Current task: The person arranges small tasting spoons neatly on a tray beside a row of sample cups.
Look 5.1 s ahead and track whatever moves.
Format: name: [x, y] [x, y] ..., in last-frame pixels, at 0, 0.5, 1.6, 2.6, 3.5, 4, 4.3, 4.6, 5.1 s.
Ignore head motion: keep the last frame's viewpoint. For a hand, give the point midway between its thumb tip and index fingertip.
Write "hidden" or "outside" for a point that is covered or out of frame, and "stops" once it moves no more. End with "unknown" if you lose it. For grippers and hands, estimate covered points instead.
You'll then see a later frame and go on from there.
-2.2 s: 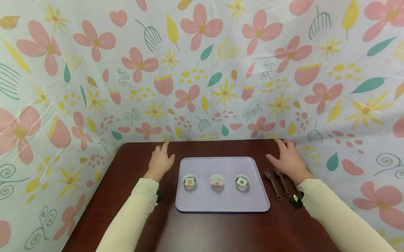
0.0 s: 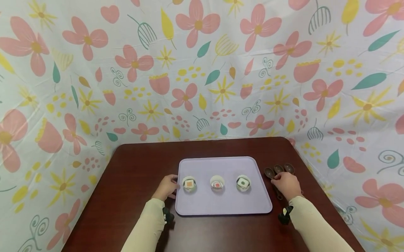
small brown spoon: [273, 183] [272, 182] [261, 173] [241, 166] [221, 170] [211, 173] [207, 174] [203, 178] [201, 184]
right hand: [280, 182] [279, 184] [267, 171] [247, 164] [228, 168] [217, 172] [214, 173] [210, 176] [207, 183]

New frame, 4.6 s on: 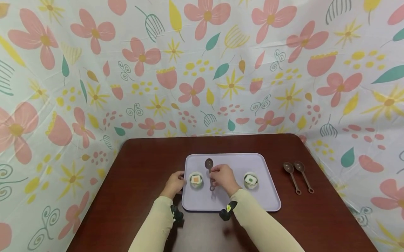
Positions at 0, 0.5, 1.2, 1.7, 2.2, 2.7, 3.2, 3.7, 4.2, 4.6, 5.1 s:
small brown spoon: [210, 174] [208, 181] [208, 185] stops
right hand: [217, 173] [215, 179] [214, 184] [216, 185] [217, 184] [217, 180] [233, 168] [259, 157] [289, 162] [303, 172] [302, 180]

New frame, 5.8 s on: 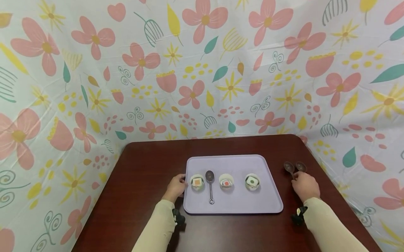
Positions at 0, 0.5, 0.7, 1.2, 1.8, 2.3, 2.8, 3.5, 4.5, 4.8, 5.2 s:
small brown spoon: [294, 177] [284, 173] [280, 171] [271, 170] [256, 175] [244, 177] [241, 180] [238, 185] stops
right hand: [300, 179] [290, 174] [286, 171] [276, 171] [261, 175] [250, 179] [246, 181] [244, 187] [244, 188] [244, 188] [253, 180]

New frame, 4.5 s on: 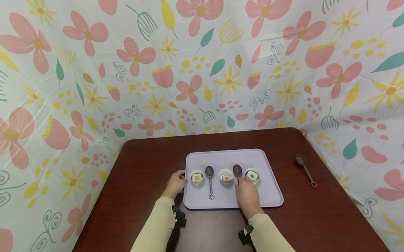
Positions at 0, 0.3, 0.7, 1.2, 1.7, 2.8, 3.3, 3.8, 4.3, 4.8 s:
small brown spoon: [306, 170] [306, 170] [306, 170] [306, 170] [306, 170] [307, 172] [295, 172] [284, 170] [275, 172] [269, 177]
right hand: [244, 183] [244, 183] [252, 175] [287, 165] [313, 170] [312, 173] [301, 173] [290, 170] [282, 173] [275, 179]

